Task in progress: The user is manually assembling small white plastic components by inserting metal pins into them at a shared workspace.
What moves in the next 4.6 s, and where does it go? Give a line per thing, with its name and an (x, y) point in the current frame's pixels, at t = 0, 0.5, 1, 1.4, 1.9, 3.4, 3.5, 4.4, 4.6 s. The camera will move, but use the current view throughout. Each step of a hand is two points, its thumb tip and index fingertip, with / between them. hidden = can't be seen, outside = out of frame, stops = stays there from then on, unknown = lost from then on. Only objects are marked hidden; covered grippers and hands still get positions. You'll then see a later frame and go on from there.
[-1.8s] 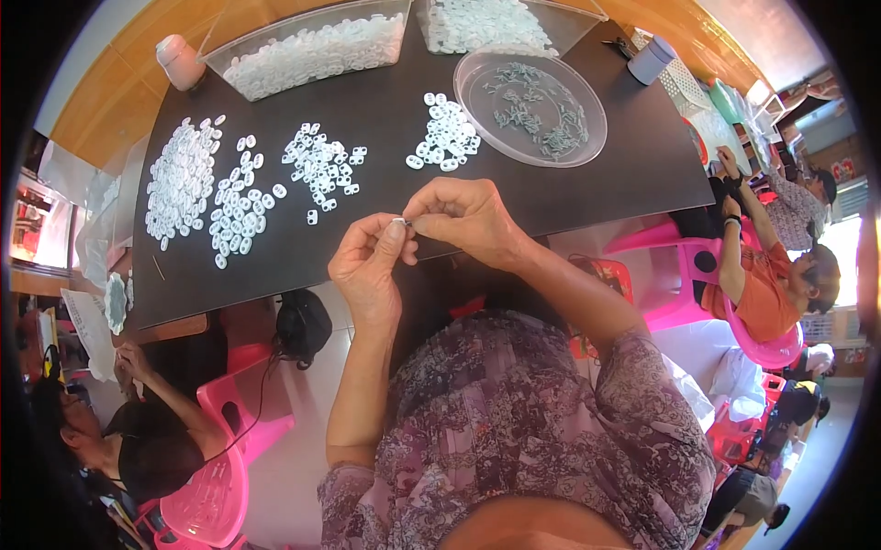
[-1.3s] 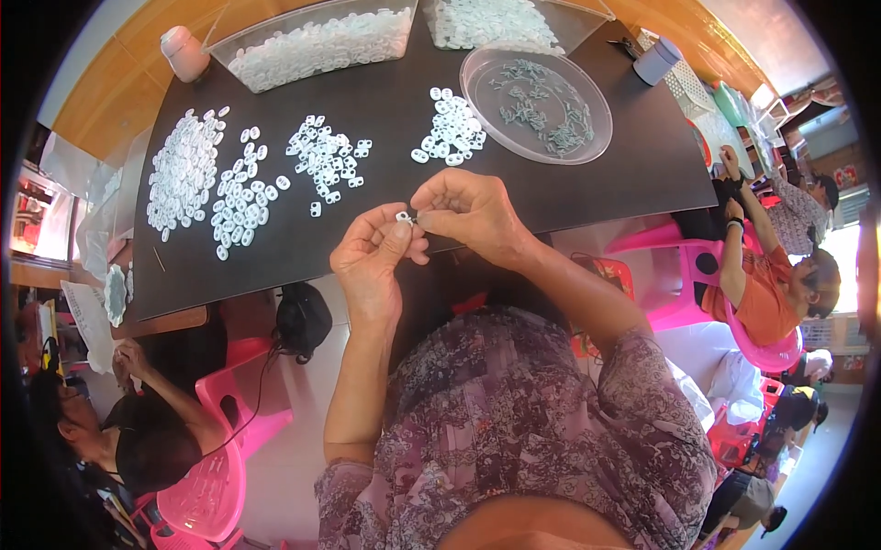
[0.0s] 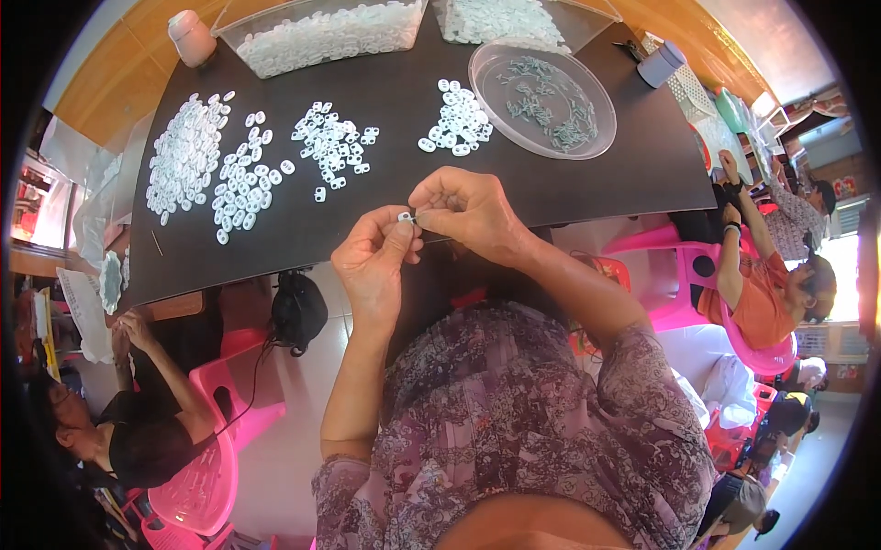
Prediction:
white rectangular two-hole plastic piece: (405, 217) (402, 216) (404, 216) (401, 215) (398, 212) (387, 206) stops
small grey metal pin: (414, 217) (411, 216) hidden hidden hidden (396, 203) stops
white oval two-hole plastic piece: (427, 144) (427, 144) (427, 144) (427, 144) (427, 144) hidden hidden (416, 179) (412, 183)
left hand: (406, 220)/(407, 211) (403, 218)/(405, 208) (406, 220)/(409, 209) (401, 220)/(403, 207) (398, 214)/(400, 204) (386, 208)/(386, 197) stops
right hand: (422, 217)/(421, 206) (420, 215)/(416, 207) (419, 212)/(419, 211) (420, 213)/(418, 208) (411, 209)/(419, 211) (429, 152)/(426, 148) (430, 159)/(425, 155) (425, 182)/(433, 174) (419, 181)/(416, 172)

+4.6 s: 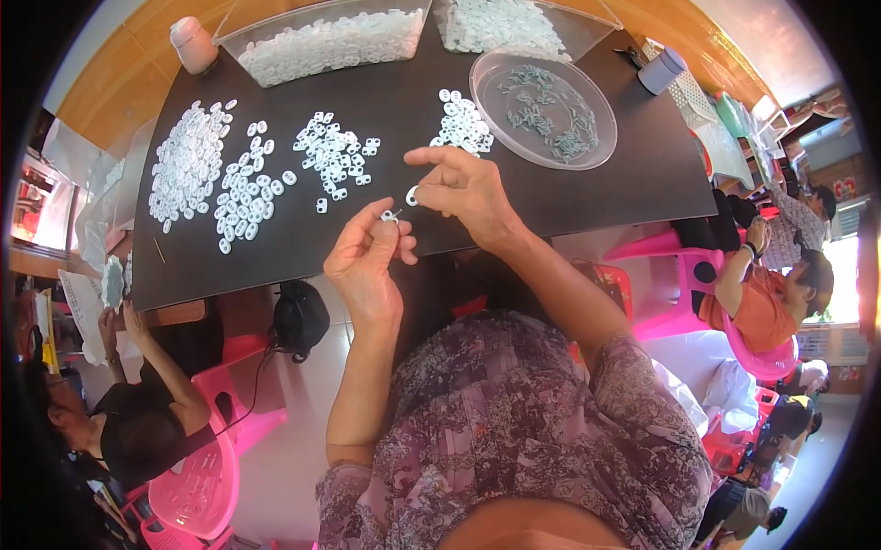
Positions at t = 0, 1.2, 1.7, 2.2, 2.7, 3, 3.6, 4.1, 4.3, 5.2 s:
white rectangular two-hole plastic piece: (388, 216) (393, 228) (395, 229) (399, 233) (408, 234) (406, 240) (407, 244) (404, 255) stops
white oval two-hole plastic piece: (413, 195) (399, 211) (398, 220) (398, 222) (407, 225) (404, 229) (403, 236) (400, 244) stops
left hand: (388, 217)/(387, 203) (397, 228)/(394, 217) (402, 228)/(395, 207) (391, 228)/(391, 210) (396, 233)/(396, 216) (396, 239)/(394, 218) (397, 245)/(392, 225) (393, 256)/(383, 231) (396, 261)/(386, 236) (395, 263)/(388, 240)
right hand: (420, 193)/(418, 183) (414, 206)/(416, 209) (412, 215)/(410, 215) (412, 236)/(407, 213) (418, 240)/(418, 219) (415, 247)/(415, 225) (414, 251)/(413, 228) (411, 260)/(408, 234) (414, 261)/(410, 238) (418, 252)/(411, 240)

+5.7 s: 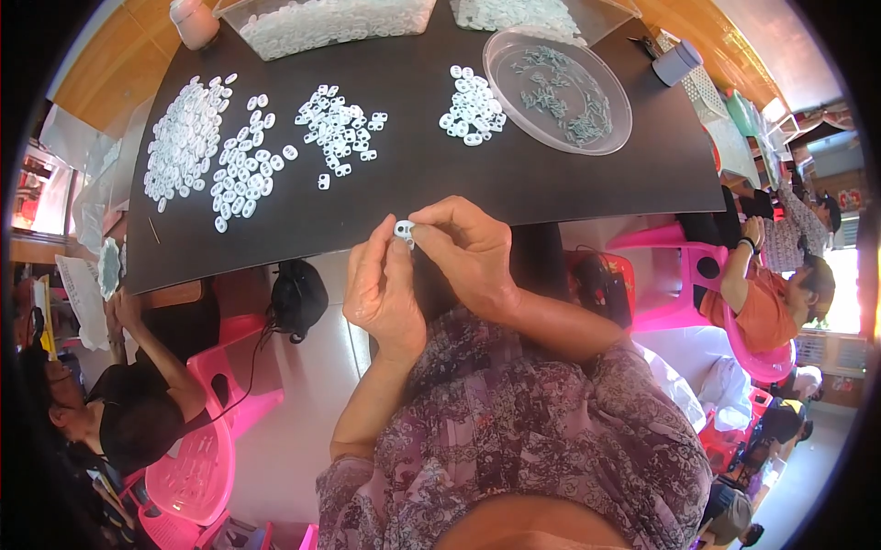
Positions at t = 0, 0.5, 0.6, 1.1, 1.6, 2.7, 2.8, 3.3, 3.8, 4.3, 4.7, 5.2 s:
white rectangular two-hole plastic piece: (407, 241) (404, 238) (405, 239) (411, 239) (406, 241) (401, 239) (400, 238) (406, 241) (401, 244) (403, 243) (409, 229) (526, 54)
white oval two-hole plastic piece: (405, 228) (400, 228) (399, 227) (408, 228) (404, 230) (399, 230) (397, 230) (403, 231) (400, 236) (402, 236) (408, 223) (525, 51)
left hand: (398, 243)/(388, 220) (392, 239)/(385, 217) (392, 238)/(385, 216) (400, 240)/(392, 213) (400, 244)/(392, 221) (393, 242)/(387, 220) (390, 241)/(385, 219) (398, 243)/(393, 217) (394, 250)/(389, 224) (395, 245)/(391, 225) (397, 232)/(397, 212) (436, 116)/(443, 89)
right hand: (421, 233)/(416, 224) (414, 243)/(412, 222) (413, 246)/(412, 223) (418, 245)/(414, 220) (412, 245)/(413, 218) (407, 244)/(406, 215) (405, 245)/(405, 214) (411, 246)/(412, 214) (406, 247)/(410, 223) (411, 242)/(410, 223) (415, 229)/(415, 213) (534, 60)/(534, 46)

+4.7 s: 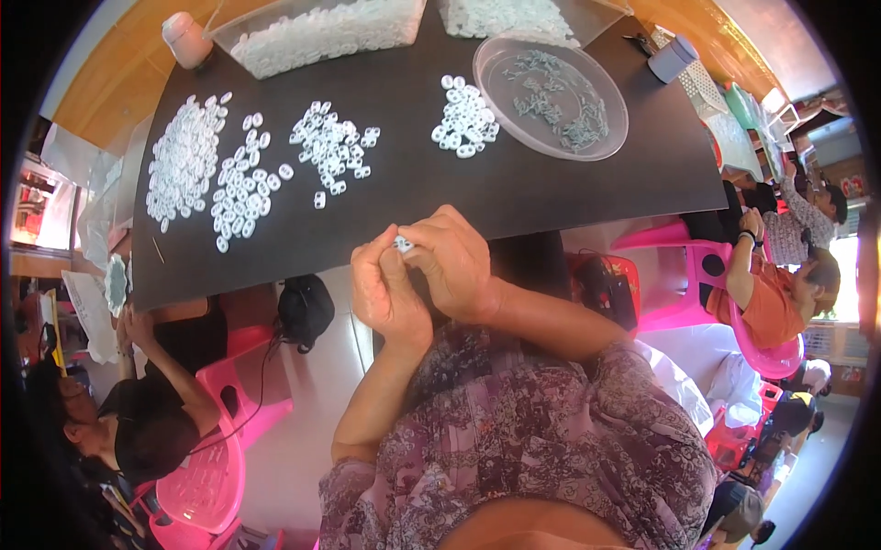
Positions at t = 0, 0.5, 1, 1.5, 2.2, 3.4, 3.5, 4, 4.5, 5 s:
white rectangular two-hole plastic piece: (403, 247) (511, 64) outside hidden hidden hidden hidden hidden hidden hidden
white oval two-hole plastic piece: (402, 242) (510, 61) outside hidden hidden hidden hidden hidden hidden hidden
white rectangular two-hole plastic piece: hidden hidden hidden hidden (426, 149) (430, 214) (418, 213) (426, 217) (424, 228) (418, 233)
small grey metal pin: hidden hidden hidden hidden hidden hidden hidden (440, 219) (433, 229) (427, 232)
left hand: (392, 251)/(391, 231) (428, 131)/(432, 104) (441, 123)/(444, 95) (399, 135)/(410, 116) (418, 159)/(416, 148) (423, 212)/(421, 205) (422, 214)/(418, 203) (430, 222)/(424, 209) (426, 232)/(425, 219) (420, 237)/(420, 224)
right hand: (410, 247)/(407, 233) (521, 71)/(520, 56) outside outside (530, 111)/(523, 108) (510, 85)/(515, 82) (510, 87)/(515, 85) (453, 215)/(449, 207) (440, 226)/(441, 216) (434, 229)/(435, 219)

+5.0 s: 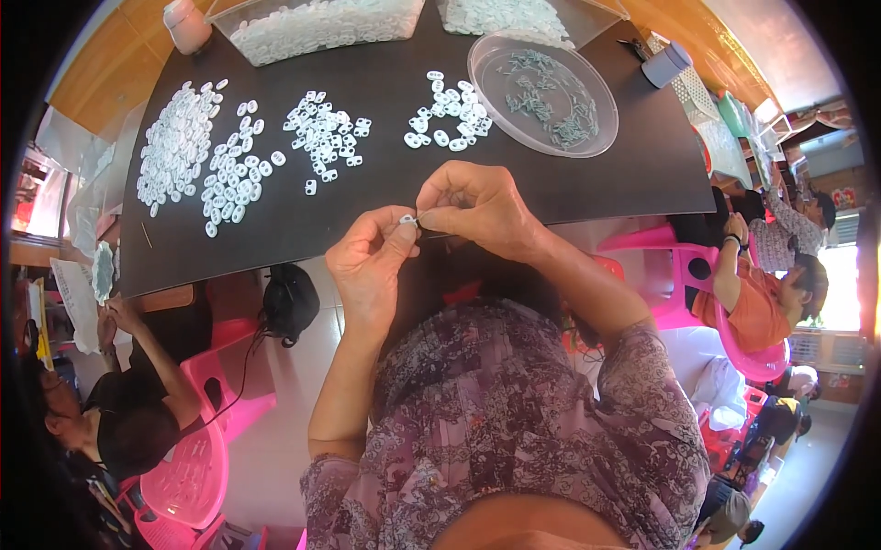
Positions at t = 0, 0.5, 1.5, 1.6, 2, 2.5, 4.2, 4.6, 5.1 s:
white rectangular two-hole plastic piece: (407, 220) (405, 223) (403, 223) (401, 223) (395, 215) (399, 214) (378, 204) (381, 212) (387, 217)
small grey metal pin: (417, 219) (413, 222) (406, 220) (406, 220) (403, 219) hidden (388, 201) (389, 208) (395, 210)
white oval two-hole plastic piece: (440, 137) (440, 137) (440, 137) (440, 137) (440, 137) (440, 137) (402, 202) stops
left hand: (410, 223)/(410, 211) (410, 227)/(409, 219) (404, 227)/(405, 215) (404, 227)/(404, 215) (395, 218)/(396, 208) (400, 219)/(400, 208) (378, 204)/(379, 194) (380, 214)/(379, 201) (387, 219)/(385, 204)
right hand: (424, 216)/(426, 206) (420, 221)/(422, 211) (417, 217)/(415, 214) (416, 217)/(414, 216) (414, 211)/(409, 207) (413, 214)/(412, 216) (407, 205)/(400, 194) (412, 197)/(401, 191) (414, 196)/(402, 189)

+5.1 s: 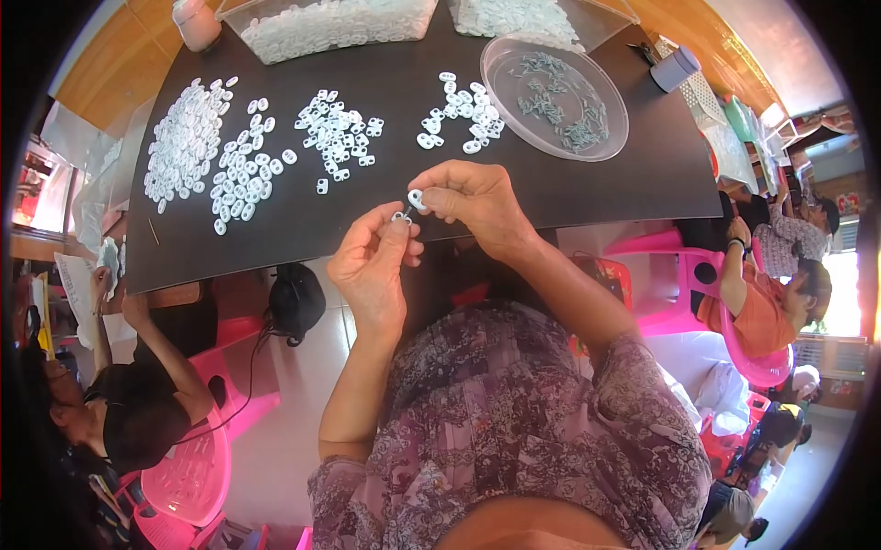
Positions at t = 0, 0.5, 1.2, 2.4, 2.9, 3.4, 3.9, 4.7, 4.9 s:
white rectangular two-hole plastic piece: (399, 217) (402, 219) (402, 221) (409, 219) (414, 221) (419, 217) (420, 223) (419, 232) (417, 236)
white oval two-hole plastic piece: (416, 199) (413, 201) (411, 207) (411, 211) (414, 211) (416, 207) (419, 213) (418, 224) (417, 229)
left hand: (400, 219)/(397, 204) (403, 221)/(401, 207) (404, 222)/(401, 206) (409, 217)/(399, 195) (408, 219)/(405, 197) (404, 216)/(404, 196) (407, 221)/(408, 205) (409, 235)/(404, 213) (406, 236)/(403, 216)
right hand: (426, 196)/(414, 190) (422, 197)/(410, 189) (423, 203)/(414, 198) (425, 206)/(414, 202) (428, 209)/(417, 202) (427, 225)/(420, 198) (427, 230)/(425, 206) (424, 239)/(419, 212) (422, 241)/(420, 216)

